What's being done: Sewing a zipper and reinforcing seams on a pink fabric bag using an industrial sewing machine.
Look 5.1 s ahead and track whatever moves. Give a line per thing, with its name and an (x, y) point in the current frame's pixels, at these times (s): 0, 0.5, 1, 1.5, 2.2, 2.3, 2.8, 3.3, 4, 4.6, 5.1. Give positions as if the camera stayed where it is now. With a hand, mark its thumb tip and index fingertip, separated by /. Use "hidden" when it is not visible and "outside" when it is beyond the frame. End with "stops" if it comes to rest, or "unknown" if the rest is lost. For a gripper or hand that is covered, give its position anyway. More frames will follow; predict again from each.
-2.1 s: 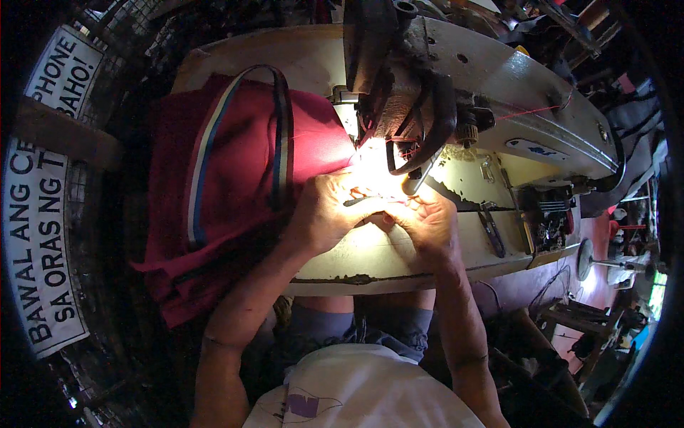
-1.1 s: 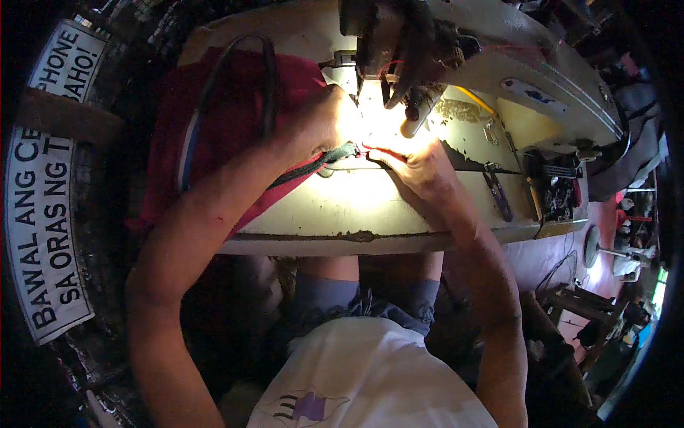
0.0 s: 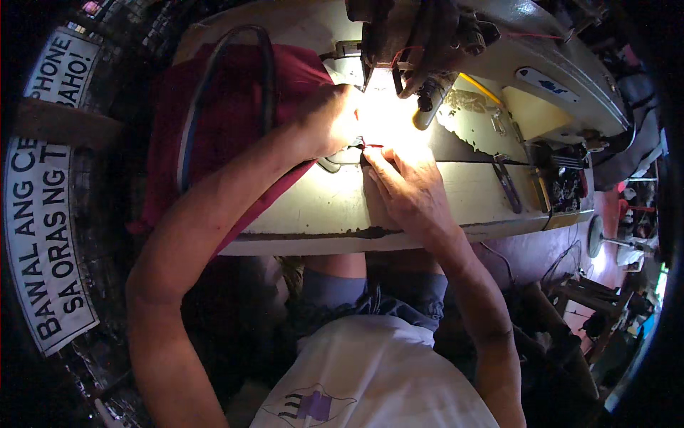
pink fabric bag with striped handles and zipper: (230, 123) (225, 122) (234, 136) (232, 140) (230, 137) (230, 136) (227, 125) (227, 108) (228, 106) (224, 112) (223, 112)
left hand: (367, 123)/(366, 129) (371, 134)/(369, 126) (359, 151)/(371, 139) (359, 153)/(370, 139) (362, 157)/(373, 142) (364, 158)/(374, 142) (346, 157)/(360, 140) (347, 132)/(359, 112) stops
right hand: (378, 175)/(370, 153) (393, 181)/(380, 159) (382, 200)/(373, 173) (386, 146)/(383, 135) (391, 152)/(383, 137) (390, 151)/(382, 137) (385, 149)/(376, 134) (382, 147)/(374, 126) (441, 176)/(442, 154) (615, 85)/(616, 67) (599, 154)/(609, 144)

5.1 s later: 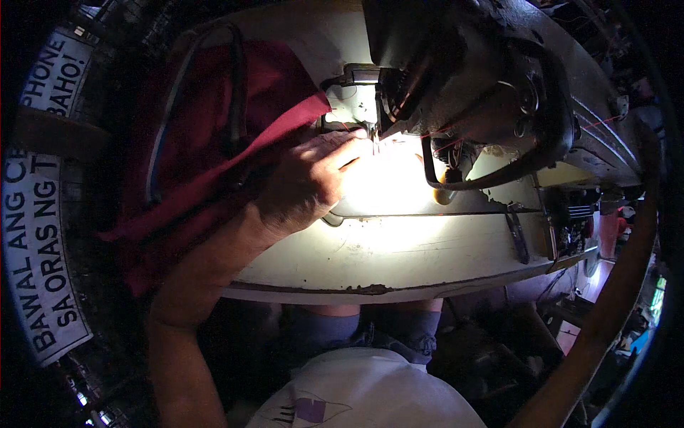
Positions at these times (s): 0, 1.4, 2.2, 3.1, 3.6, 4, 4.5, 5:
pink fabric bag with striped handles and zipper: (212, 148) (209, 145) (210, 138) (208, 146) (209, 149) (210, 152) (221, 163) (225, 163)
sewing machine handwheel: (644, 166) (647, 172) (641, 175) (643, 174) (640, 177) (641, 172) (636, 169) (647, 180)
left hand: (356, 177)/(367, 158) (352, 179)/(363, 165) (364, 172)/(374, 155) (361, 169)/(371, 155) (361, 164)/(370, 147) (358, 165)/(368, 151) (351, 180)/(350, 163) (358, 184)/(371, 166)
right hand: (611, 197)/(621, 186) (611, 231)/(628, 219) (631, 243)/(645, 234) (634, 194)/(648, 183) (625, 192)/(640, 181) (628, 176)/(638, 171) (626, 184)/(629, 181) (412, 188)/(414, 182)

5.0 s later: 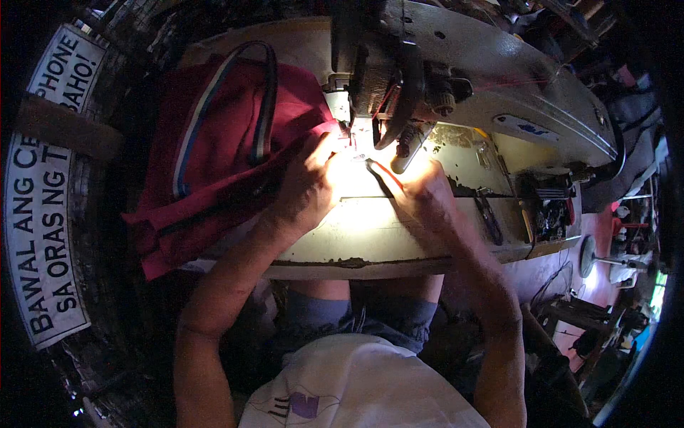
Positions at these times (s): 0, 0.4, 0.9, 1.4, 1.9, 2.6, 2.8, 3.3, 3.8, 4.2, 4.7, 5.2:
pink fabric bag with striped handles and zipper: (230, 155) (231, 143) (236, 146) (242, 199) (240, 185) (239, 188) (242, 186) (241, 194) (250, 199) (242, 190) (239, 186) (239, 186)
left hand: (341, 174)/(351, 159) (334, 158)/(347, 134) (334, 185)/(348, 177) (338, 169)/(351, 159) (343, 170)/(351, 158) (340, 178)/(352, 160) (342, 180)/(349, 162) (342, 170)/(351, 158) (342, 170)/(349, 157) (343, 168)/(349, 158) (341, 156)/(348, 145) (339, 159)/(350, 143)
right hand: (388, 177)/(389, 171) (382, 171)/(380, 169) (386, 175)/(386, 174) (380, 171)/(379, 168) (372, 180)/(377, 179) (368, 189)/(359, 172) (367, 182)/(361, 163) (370, 185)/(360, 165) (367, 185)/(362, 172) (368, 181)/(362, 167) (620, 169)/(627, 159) (612, 100)/(613, 96)

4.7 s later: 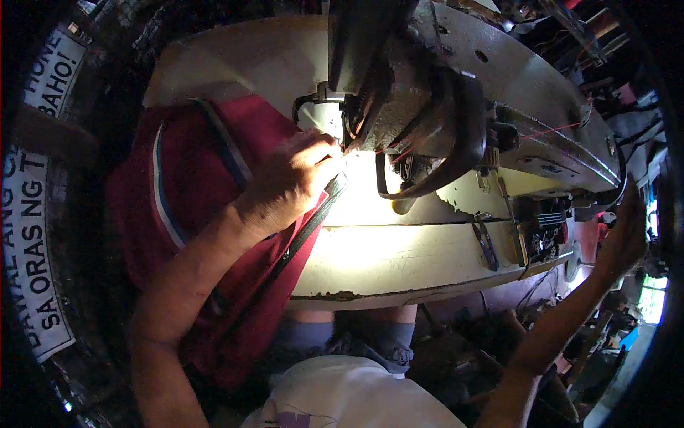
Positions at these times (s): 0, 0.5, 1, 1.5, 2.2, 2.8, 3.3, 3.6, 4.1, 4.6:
pink fabric bag with striped handles and zipper: (214, 214) (214, 212) (214, 211) (213, 228) (231, 259) (339, 290) (352, 283) (370, 281) (375, 279) (374, 276)
sewing machine handwheel: (621, 182) (620, 168) (620, 179) (615, 177) (618, 183) stops
left hand: (330, 179)/(338, 167) (327, 181)/(340, 165) (330, 176)/(339, 164) (331, 176)/(343, 157) (342, 158)/(340, 154) (318, 172)/(328, 166) (340, 201)/(348, 182) (338, 216)/(349, 189) stops
right hand: (621, 195)/(628, 183) (612, 119)/(613, 114) (604, 204)/(611, 199) (605, 196)/(614, 194) (348, 194)/(348, 198) (366, 176)/(369, 171) (372, 183)/(383, 181) (386, 192)/(389, 188) (387, 199)/(397, 200) (388, 200)/(397, 199)

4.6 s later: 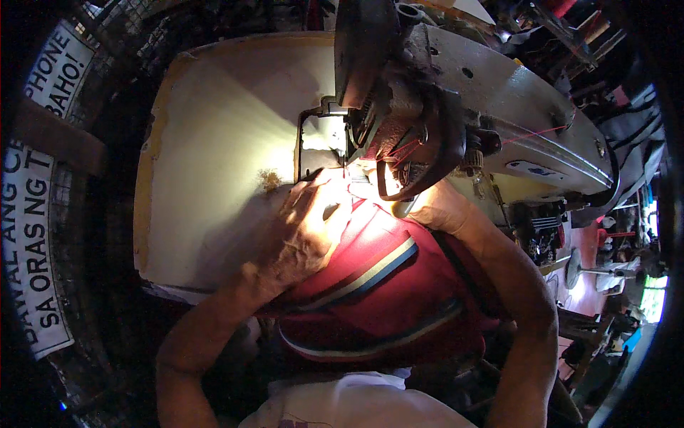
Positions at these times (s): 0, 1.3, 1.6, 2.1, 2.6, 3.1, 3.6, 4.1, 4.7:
pink fabric bag with striped handles and zipper: (374, 280) (378, 276) (376, 275) (385, 275) (388, 275) (392, 272) (390, 267) (389, 278) (374, 282)
sewing machine handwheel: (612, 184) (612, 184) (612, 184) (612, 184) (611, 171) (616, 170) (617, 183) (613, 184) (608, 182)
left hand: (341, 223)/(347, 200) (351, 211)/(346, 185) (354, 210)/(346, 185) (355, 204)/(346, 178) (356, 203)/(347, 173) (352, 211)/(344, 176) (354, 215)/(345, 175) (351, 209)/(346, 177) (354, 219)/(349, 188)
right hand: (388, 208)/(396, 207) (385, 195)/(384, 192) (386, 193)/(383, 187) (581, 205)/(578, 187) (608, 162)/(608, 147) (618, 144)/(618, 129) (610, 201)/(619, 195) (606, 191)/(618, 188) (426, 194)/(428, 183)

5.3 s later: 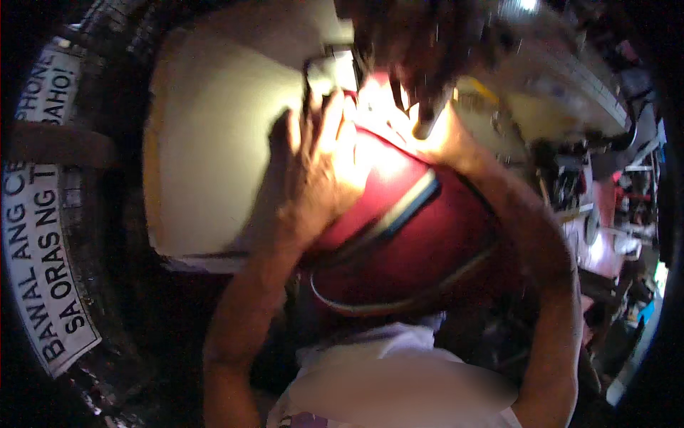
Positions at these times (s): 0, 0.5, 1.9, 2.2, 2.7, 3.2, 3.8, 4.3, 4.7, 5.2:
pink fabric bag with striped handles and zipper: (395, 219) (369, 234) (372, 229) (358, 229) (258, 219) (215, 133) (241, 61) (240, 67) (244, 63) (239, 71)
left hand: (361, 147)/(347, 107) (337, 132)/(347, 97) (337, 89)/(338, 79) (298, 165)/(282, 145) (226, 78)/(204, 78) (338, 137)/(341, 117) (340, 116)/(346, 94) (351, 143)/(367, 124) (346, 144)/(361, 125) (345, 143)/(364, 122)
right hand: (381, 121)/(379, 106) (373, 120)/(373, 108) (361, 96)/(366, 95) (373, 94)/(378, 89) (369, 142)/(373, 132) (383, 141)/(367, 123) (377, 150)/(377, 132) (394, 141)/(394, 137) (394, 127)/(410, 104) (590, 165)/(589, 143)

